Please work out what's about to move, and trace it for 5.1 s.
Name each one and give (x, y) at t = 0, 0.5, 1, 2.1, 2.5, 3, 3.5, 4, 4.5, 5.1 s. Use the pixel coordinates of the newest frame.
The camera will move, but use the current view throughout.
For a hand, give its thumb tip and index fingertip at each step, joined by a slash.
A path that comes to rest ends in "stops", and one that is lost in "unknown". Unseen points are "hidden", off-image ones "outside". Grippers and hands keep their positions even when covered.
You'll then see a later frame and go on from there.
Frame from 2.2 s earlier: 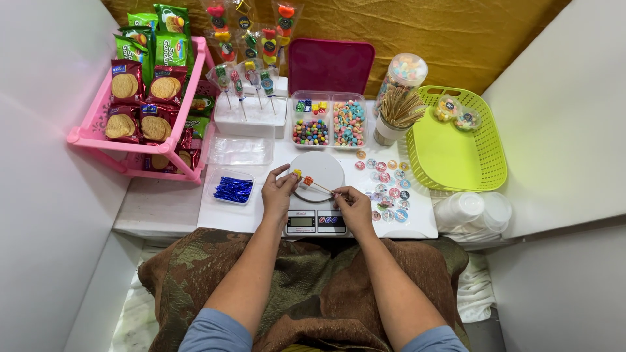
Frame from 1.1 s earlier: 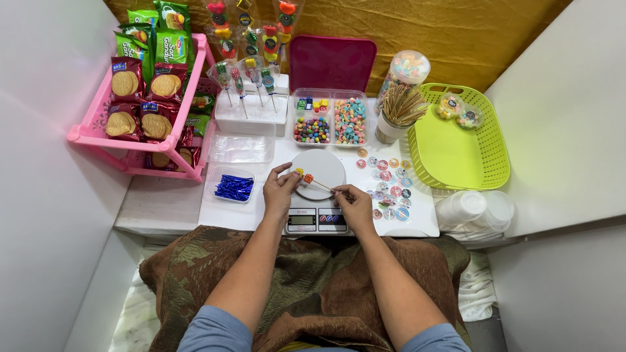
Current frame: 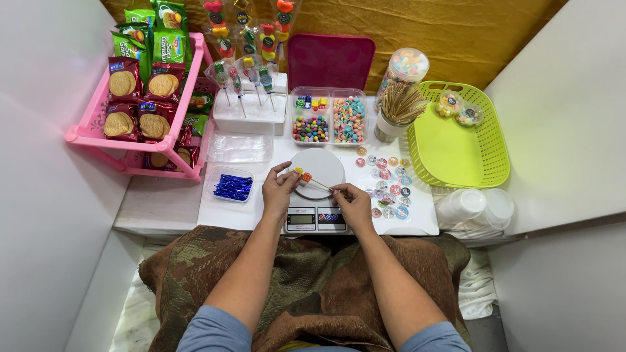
yellow candy: (298, 171) (299, 171) (300, 171) (300, 172) (300, 171) (299, 171) (300, 171) (307, 165) stops
left hand: (298, 173)/(290, 164) (298, 174)/(290, 164) (299, 174)/(291, 164) (299, 175)/(291, 163) (300, 175)/(292, 163) (301, 175)/(291, 162) (304, 177)/(293, 161) (304, 139)/(302, 126) (315, 109)/(318, 102) (312, 105)/(311, 102)

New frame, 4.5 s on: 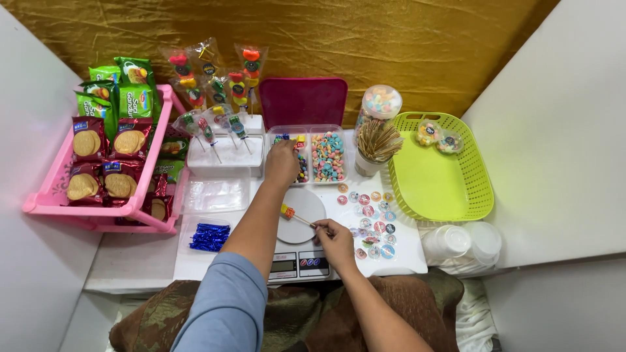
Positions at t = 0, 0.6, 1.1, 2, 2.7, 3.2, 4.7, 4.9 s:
left hand: (292, 151)/(295, 144) (290, 145)/(290, 142) (289, 149)/(286, 144) (280, 151)/(289, 140) (277, 145)/(284, 141) (284, 149)/(280, 149) (277, 155)/(282, 147) (277, 152)/(283, 146)

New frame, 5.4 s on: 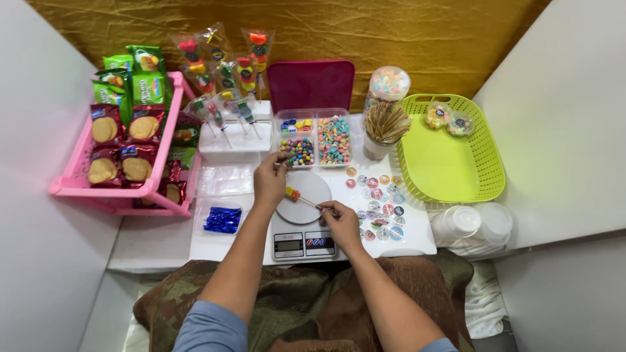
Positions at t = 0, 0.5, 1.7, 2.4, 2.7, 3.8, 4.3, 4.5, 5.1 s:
green candy: (285, 159) (280, 195) stops
left hand: (283, 166)/(291, 157) (276, 198)/(280, 184) stops

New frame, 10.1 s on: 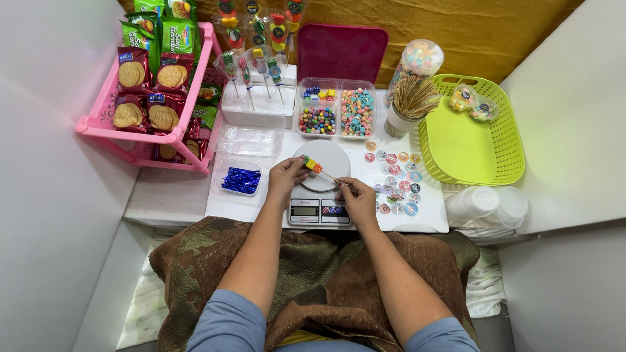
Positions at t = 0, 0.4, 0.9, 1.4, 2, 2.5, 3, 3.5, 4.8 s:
wooden skewer with orange candy: (323, 172) (324, 172) (322, 172) (325, 171) (338, 166) stops
yellow candy: (311, 164) (312, 164) (311, 164) (313, 162) (329, 157) stops
green candy: (305, 160) (306, 161) (305, 159) (306, 157) (323, 153) stops
left hand: (303, 159)/(304, 161) (303, 159)/(305, 161) (303, 159)/(304, 160) (298, 155)/(301, 152) (296, 158)/(300, 151) (277, 145)/(276, 136) (262, 147)/(253, 136) (265, 148)/(256, 131) (261, 139)/(259, 135)
right hand: (342, 184)/(336, 181) (342, 184)/(336, 180) (341, 184)/(336, 180) (342, 183)/(338, 179) (355, 181)/(351, 176) (353, 180)/(356, 167) stops

